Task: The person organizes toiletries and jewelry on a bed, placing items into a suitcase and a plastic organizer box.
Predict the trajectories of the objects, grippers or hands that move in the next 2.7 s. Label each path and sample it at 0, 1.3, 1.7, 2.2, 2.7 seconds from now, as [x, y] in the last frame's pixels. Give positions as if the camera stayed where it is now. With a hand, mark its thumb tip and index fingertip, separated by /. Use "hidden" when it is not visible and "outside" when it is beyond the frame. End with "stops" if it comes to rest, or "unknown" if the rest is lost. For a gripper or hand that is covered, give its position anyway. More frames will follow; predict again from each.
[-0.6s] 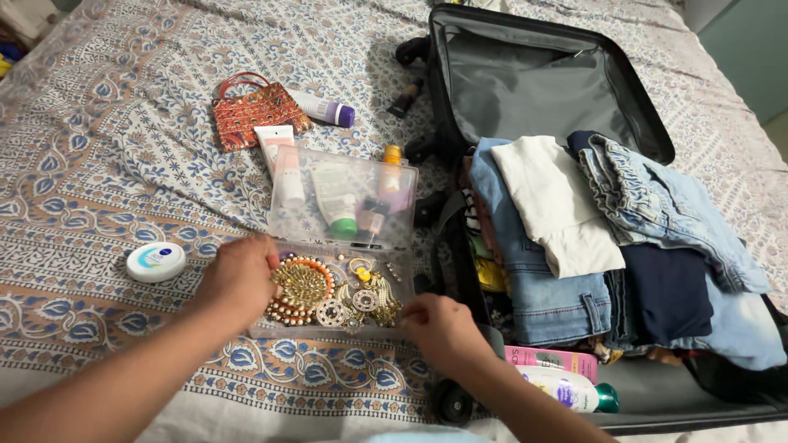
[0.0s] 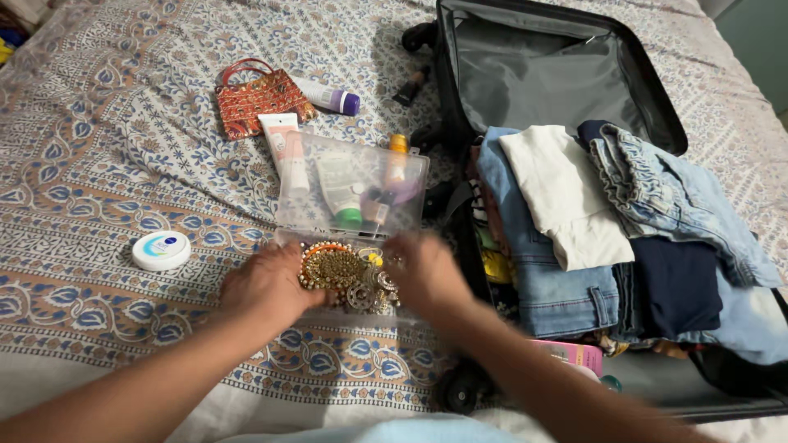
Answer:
clear plastic jewelry box: [345, 278] [343, 275] [342, 275] [346, 288] [401, 269]
left hand: [326, 288]/[294, 252] [286, 325]/[309, 265] [309, 292]/[301, 237] [288, 271]/[287, 274] [321, 264]/[320, 266]
right hand: [387, 273]/[391, 250] [385, 338]/[393, 274] [377, 332]/[397, 269] [412, 321]/[411, 312] [517, 293]/[515, 277]

